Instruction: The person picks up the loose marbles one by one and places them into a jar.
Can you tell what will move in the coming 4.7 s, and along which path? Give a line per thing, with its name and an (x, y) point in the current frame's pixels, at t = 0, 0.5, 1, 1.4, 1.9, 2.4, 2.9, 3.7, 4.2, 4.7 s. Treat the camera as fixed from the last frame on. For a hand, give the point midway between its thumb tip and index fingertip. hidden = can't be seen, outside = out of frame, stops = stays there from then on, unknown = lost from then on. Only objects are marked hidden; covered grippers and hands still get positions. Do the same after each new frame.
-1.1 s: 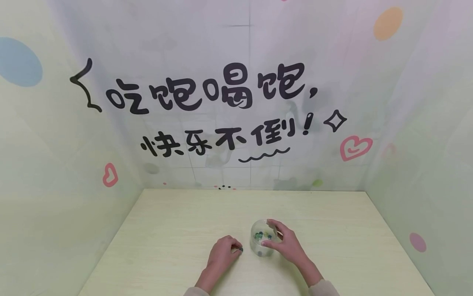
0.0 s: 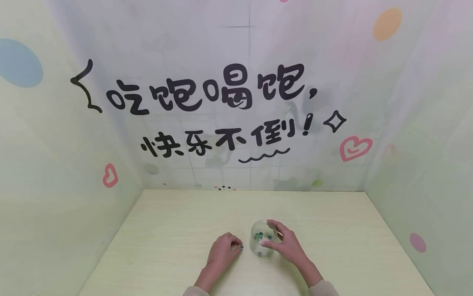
small dark glass marble: (241, 247) (241, 243) (242, 240) (244, 238) (244, 236) (245, 235) (249, 234) (256, 233) hidden hidden
left hand: (235, 247) (235, 243) (236, 241) (237, 238) (238, 236) (239, 234) (243, 233) (248, 234) (241, 232) (238, 232)

